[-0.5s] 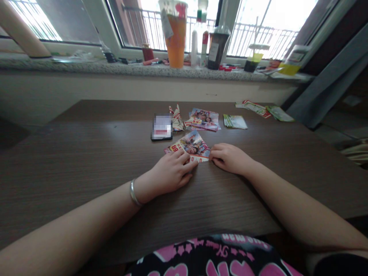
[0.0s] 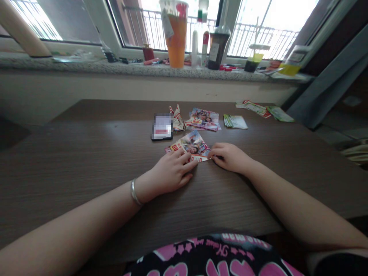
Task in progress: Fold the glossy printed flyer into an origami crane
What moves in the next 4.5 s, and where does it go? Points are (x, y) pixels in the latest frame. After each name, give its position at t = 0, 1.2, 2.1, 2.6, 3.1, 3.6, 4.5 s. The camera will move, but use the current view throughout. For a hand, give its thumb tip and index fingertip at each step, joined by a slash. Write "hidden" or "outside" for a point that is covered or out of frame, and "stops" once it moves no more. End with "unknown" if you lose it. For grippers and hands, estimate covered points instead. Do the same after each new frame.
left hand: (193, 175)/(199, 163) (198, 176)/(203, 161) (198, 176)/(204, 161) (198, 177)/(203, 162) (198, 177)/(204, 162) (198, 175)/(203, 162) (181, 168)/(189, 169)
right hand: (214, 157)/(209, 160) (210, 161)/(202, 162) (216, 158)/(213, 160) (221, 157)/(220, 160) (212, 161)/(208, 162) stops

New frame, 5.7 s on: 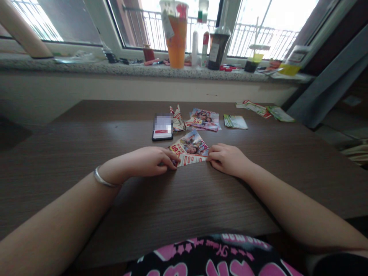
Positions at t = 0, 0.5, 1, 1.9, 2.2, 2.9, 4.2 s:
glossy printed flyer sheet: (190, 150) (190, 148) (193, 154) (191, 162) (191, 162) (193, 154) (203, 155)
left hand: (166, 167)/(176, 174) (180, 167)/(191, 161) (181, 167)/(186, 164) (184, 167)/(187, 165) (185, 172)/(188, 164) (185, 171)/(191, 153) (187, 182)/(197, 158)
right hand: (211, 160)/(210, 162) (210, 160)/(209, 161) (212, 153)/(205, 150) (209, 157)/(202, 153) (208, 158)/(201, 154) (206, 170)/(200, 161) (209, 153)/(210, 158)

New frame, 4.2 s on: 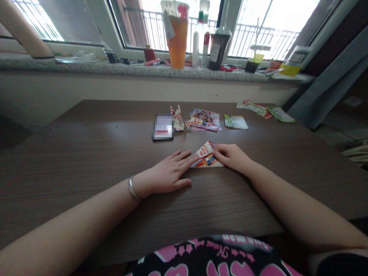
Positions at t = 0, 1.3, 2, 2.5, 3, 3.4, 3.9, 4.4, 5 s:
glossy printed flyer sheet: (206, 156) (214, 154) (214, 151) stops
left hand: (191, 182)/(201, 159) (192, 185)/(205, 168) (193, 183)/(208, 168) (193, 183)/(207, 168) (195, 181)/(205, 170) (195, 179)/(206, 171) (194, 176)/(202, 176) (200, 177)/(206, 169) (195, 176)/(203, 166)
right hand: (213, 153)/(214, 158) (218, 150)/(221, 153) (209, 158)/(209, 157) (207, 162)/(210, 162) (206, 162)/(210, 160) (205, 162)/(209, 160) (206, 163)/(210, 161) (205, 162)/(207, 160) (208, 166)/(209, 166)

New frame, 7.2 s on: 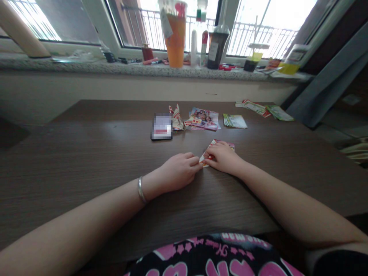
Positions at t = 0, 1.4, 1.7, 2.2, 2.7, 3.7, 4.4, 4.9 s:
glossy printed flyer sheet: (214, 153) (216, 153) (215, 152) (215, 153) (215, 153) (202, 151) stops
left hand: (195, 172)/(200, 170) (193, 173)/(202, 171) (193, 173)/(202, 170) (192, 172)/(198, 171) (187, 171)/(195, 176) (191, 175)/(198, 174) (193, 176)/(204, 172) (194, 176)/(202, 173)
right hand: (204, 161)/(206, 160) (203, 163)/(208, 161) (204, 161)/(207, 161) (203, 161)/(207, 161) (204, 163)/(208, 162) (205, 155)/(206, 151) (205, 156)/(206, 153) (201, 165)/(204, 154)

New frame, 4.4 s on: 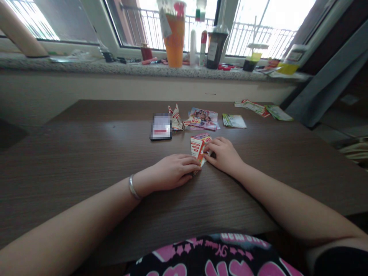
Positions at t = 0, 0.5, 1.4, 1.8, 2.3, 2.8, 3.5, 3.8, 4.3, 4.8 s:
left hand: (192, 177)/(203, 172) (193, 176)/(201, 173) (191, 177)/(199, 176) (191, 178)/(197, 178) (191, 178)/(197, 178) (192, 178)/(199, 178) (191, 179)/(197, 177) (191, 179)/(197, 177) (186, 171)/(194, 154) (186, 172)/(193, 161)
right hand: (203, 156)/(205, 153) (200, 165)/(203, 154) (203, 161)/(207, 149) (207, 156)/(210, 147) (211, 151)/(212, 144) (212, 150)/(212, 146) (211, 145)/(209, 151) (211, 145)/(212, 151) (211, 157)/(209, 157) (206, 158)/(205, 161)

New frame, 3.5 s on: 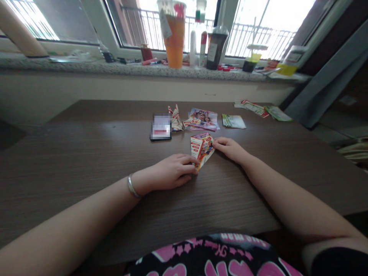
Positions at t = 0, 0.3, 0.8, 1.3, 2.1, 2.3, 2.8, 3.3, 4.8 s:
left hand: (191, 178)/(198, 176) (191, 178)/(197, 176) (187, 170)/(194, 153) (186, 171)/(193, 160) (190, 173)/(199, 159) (192, 171)/(201, 167) (193, 164)/(199, 163) (197, 175)/(203, 160) (196, 180)/(202, 160)
right hand: (211, 144)/(209, 150) (211, 144)/(212, 150) (211, 155)/(209, 156) (206, 157)/(205, 160) (208, 149)/(212, 151) (209, 149)/(213, 150) (209, 148)/(210, 149) (204, 155)/(204, 150) (217, 149)/(213, 143)

